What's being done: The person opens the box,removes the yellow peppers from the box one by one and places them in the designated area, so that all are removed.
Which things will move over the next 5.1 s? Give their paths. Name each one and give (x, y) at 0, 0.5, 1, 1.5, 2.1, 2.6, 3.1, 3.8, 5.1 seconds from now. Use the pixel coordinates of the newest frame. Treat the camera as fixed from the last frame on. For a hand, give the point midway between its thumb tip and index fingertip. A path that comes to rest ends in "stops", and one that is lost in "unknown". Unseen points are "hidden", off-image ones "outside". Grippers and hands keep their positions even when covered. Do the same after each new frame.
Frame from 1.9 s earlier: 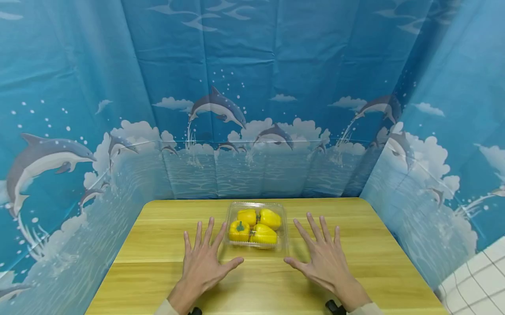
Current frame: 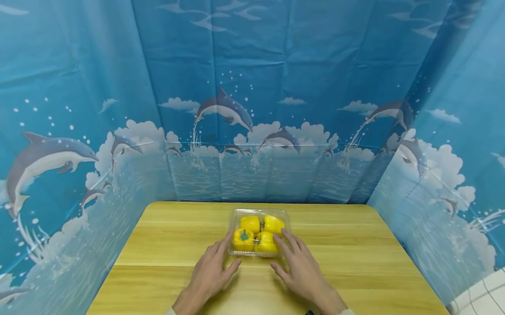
clear plastic clamshell box: (260, 233) (261, 238) (265, 244) (268, 250) (267, 256) stops
yellow bell pepper: (243, 239) (244, 245) (249, 252) (251, 258) (250, 264) (247, 264) (246, 265) (243, 267) (244, 269)
left hand: (244, 244) (243, 249) (245, 256) (247, 263) (245, 268) (241, 266) (241, 274) (239, 275) (239, 280)
right hand: (280, 248) (283, 254) (288, 260) (292, 266) (291, 273) (289, 274) (268, 276) (245, 276) (241, 277)

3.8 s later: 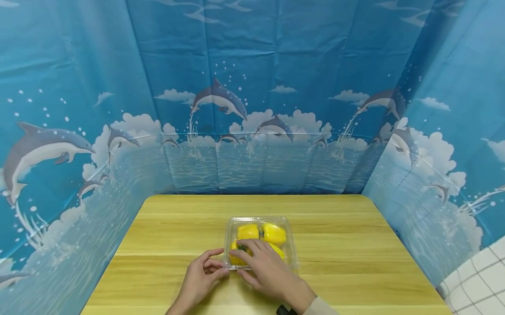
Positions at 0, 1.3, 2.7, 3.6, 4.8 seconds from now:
right hand: (240, 262) (236, 263) (234, 270) (241, 265) (262, 253)

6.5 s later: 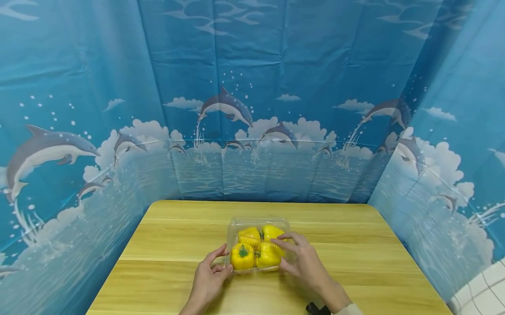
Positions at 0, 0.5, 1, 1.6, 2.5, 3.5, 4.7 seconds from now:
right hand: (284, 249) (283, 248) (289, 249) (294, 234) (296, 219) (294, 219) (294, 223)

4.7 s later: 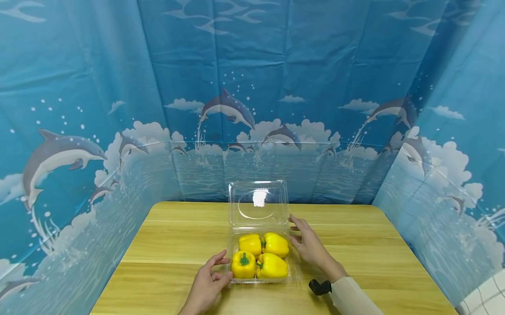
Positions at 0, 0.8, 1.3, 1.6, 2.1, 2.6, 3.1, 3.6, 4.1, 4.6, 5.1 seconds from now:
left hand: (237, 262) (237, 263) (238, 262) (241, 262) (247, 253) stops
right hand: (297, 225) (295, 231) (295, 231) (295, 231) (294, 232) (294, 231) (290, 234) (275, 238) (260, 249) (252, 258) (249, 263)

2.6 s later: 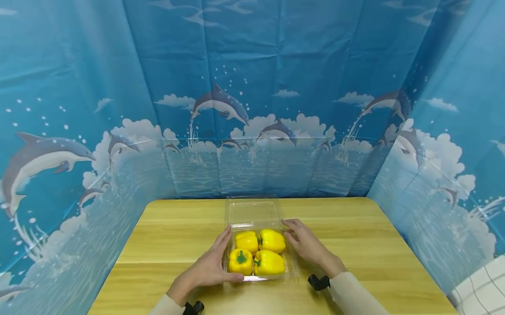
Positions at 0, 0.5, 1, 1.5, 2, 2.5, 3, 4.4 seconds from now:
right hand: (290, 227) (286, 230) (271, 235) (257, 246) (249, 256) (246, 261) stops

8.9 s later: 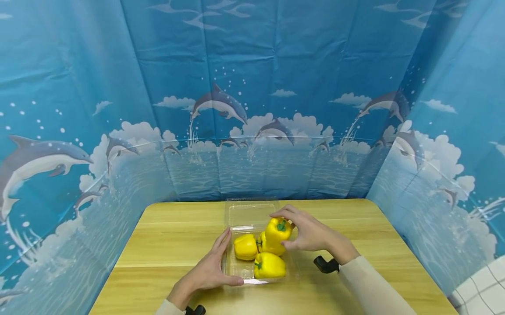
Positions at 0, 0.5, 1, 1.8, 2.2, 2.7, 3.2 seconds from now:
yellow bell pepper: (279, 231) (286, 227) (294, 226) (300, 227) (303, 228) (305, 230) (306, 233)
right hand: (282, 230) (291, 227) (298, 224) (304, 224) (306, 225) (308, 228) (309, 230)

